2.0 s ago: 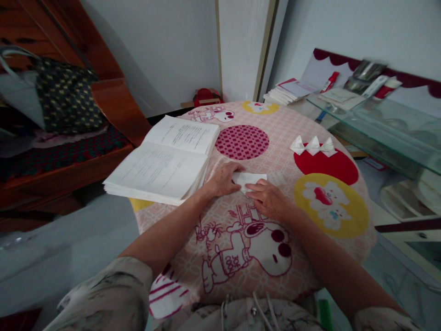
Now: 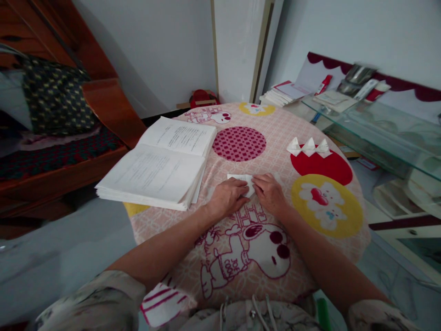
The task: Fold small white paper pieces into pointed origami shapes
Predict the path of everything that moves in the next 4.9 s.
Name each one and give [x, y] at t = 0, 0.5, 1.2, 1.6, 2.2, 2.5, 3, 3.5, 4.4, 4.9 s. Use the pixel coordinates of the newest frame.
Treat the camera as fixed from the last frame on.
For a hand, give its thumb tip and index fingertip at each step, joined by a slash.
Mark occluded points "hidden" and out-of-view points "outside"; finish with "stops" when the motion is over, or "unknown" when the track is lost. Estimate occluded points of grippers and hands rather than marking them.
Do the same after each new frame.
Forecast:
left hand: [248, 199]/[248, 194] [248, 199]/[248, 196] [248, 199]/[247, 195] [248, 199]/[248, 195] [247, 199]/[247, 195] [247, 199]/[248, 195] [247, 199]/[247, 196] [247, 199]/[246, 198] [244, 191]/[248, 188] [241, 195]/[246, 194]
right hand: [254, 185]/[247, 184] [256, 179]/[251, 176] [251, 179]/[247, 175] [248, 178]/[245, 176] [250, 175]/[245, 177] [249, 175]/[246, 177] [248, 176]/[246, 180] [250, 179]/[245, 183] [249, 190]/[242, 193] [273, 177]/[265, 177]

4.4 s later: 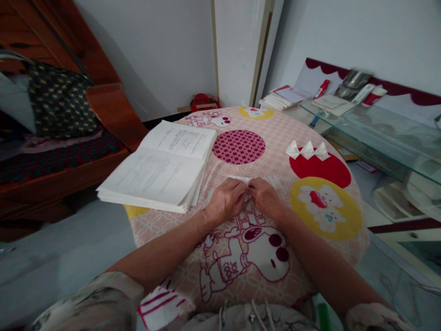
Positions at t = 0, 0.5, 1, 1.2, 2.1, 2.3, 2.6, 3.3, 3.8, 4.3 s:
right hand: [248, 193]/[242, 195] [272, 179]/[265, 180] [265, 181]/[260, 180] [255, 180]/[252, 179] [265, 183]/[262, 180] [254, 179]/[252, 178] [248, 187]/[247, 185] [246, 187]/[247, 186] stops

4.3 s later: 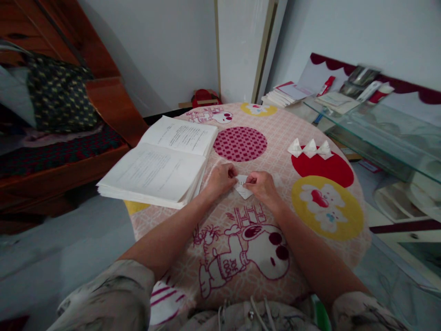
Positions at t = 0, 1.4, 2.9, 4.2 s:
left hand: [233, 181]/[235, 178] [240, 186]/[242, 182] [232, 177]/[232, 177] [237, 192]/[239, 196]
right hand: [245, 185]/[246, 187] [261, 172]/[259, 173] [261, 180]/[259, 176] [256, 196]/[252, 199]

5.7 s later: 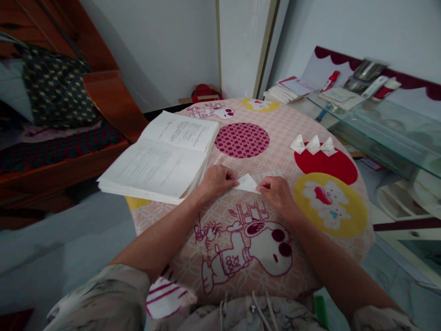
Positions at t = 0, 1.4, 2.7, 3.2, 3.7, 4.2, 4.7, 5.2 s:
left hand: [236, 183]/[233, 185] [239, 192]/[249, 192] [240, 190]/[247, 192] [241, 188]/[243, 185] [224, 185]/[235, 180] [239, 183]/[238, 177] [240, 183]/[236, 184] [243, 187]/[240, 184]
right hand: [259, 187]/[260, 192] [265, 184]/[263, 186] [258, 187]/[255, 187] [250, 190]/[251, 189] [250, 190]/[251, 189] [250, 190]/[252, 189] [257, 182]/[258, 182] [254, 189]/[254, 183]

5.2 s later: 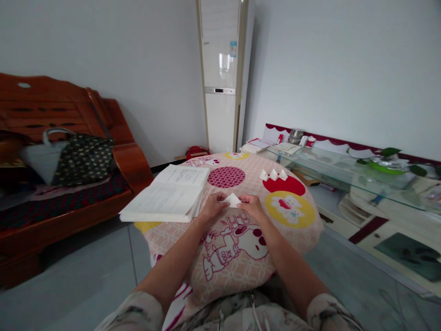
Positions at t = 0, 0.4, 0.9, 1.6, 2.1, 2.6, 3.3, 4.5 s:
left hand: [230, 204]/[228, 202] [234, 199]/[229, 203] [231, 198]/[227, 204] [224, 192]/[223, 200] [232, 199]/[229, 206] [221, 192]/[217, 199] [231, 197]/[229, 201] [235, 200]/[235, 199]
right hand: [238, 206]/[237, 202] [239, 201]/[241, 203] [236, 204]/[237, 206] [235, 207]/[236, 209] [235, 209]/[236, 211] [239, 208]/[241, 211] [237, 201]/[237, 203] [239, 199]/[238, 200]

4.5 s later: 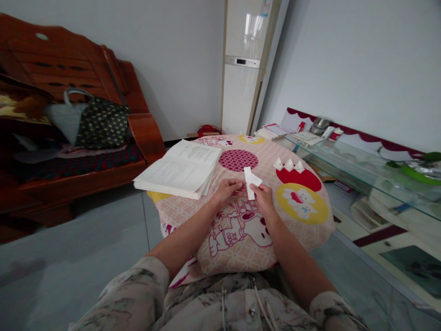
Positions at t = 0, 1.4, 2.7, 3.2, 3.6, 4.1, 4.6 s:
right hand: [249, 184]/[248, 185] [252, 183]/[251, 185] [247, 188]/[246, 190] [247, 189]/[246, 192] [247, 189]/[246, 192] [244, 190]/[243, 191] [242, 189]/[243, 196]

